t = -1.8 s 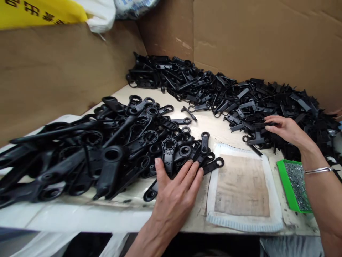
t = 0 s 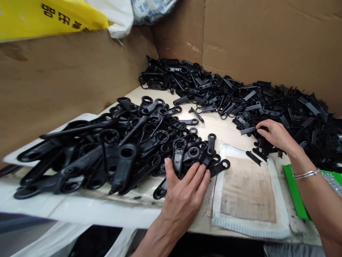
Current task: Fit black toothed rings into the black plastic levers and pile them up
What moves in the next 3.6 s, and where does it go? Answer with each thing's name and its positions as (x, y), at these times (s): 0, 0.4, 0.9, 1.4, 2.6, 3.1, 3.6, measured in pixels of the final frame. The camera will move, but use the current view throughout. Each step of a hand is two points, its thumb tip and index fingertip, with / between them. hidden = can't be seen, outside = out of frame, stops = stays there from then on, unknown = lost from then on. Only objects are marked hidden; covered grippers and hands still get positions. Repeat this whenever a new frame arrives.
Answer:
black plastic lever with ring end: hidden hidden hidden (243, 196) (233, 208) (236, 207) (239, 208)
small black toothed ring: hidden hidden hidden (254, 211) (257, 188) (242, 195) (245, 198)
left hand: (206, 178)/(210, 174) (209, 180)/(211, 175) (207, 181)/(212, 179) (248, 210)/(240, 182) (244, 214)/(237, 186) (249, 223)/(246, 188) (248, 221)/(247, 190)
right hand: (258, 130)/(254, 129) (239, 113)/(232, 110) (251, 115)/(250, 116) (238, 217)/(238, 219) (259, 192)/(252, 183) (243, 202)/(239, 191) (249, 208)/(241, 194)

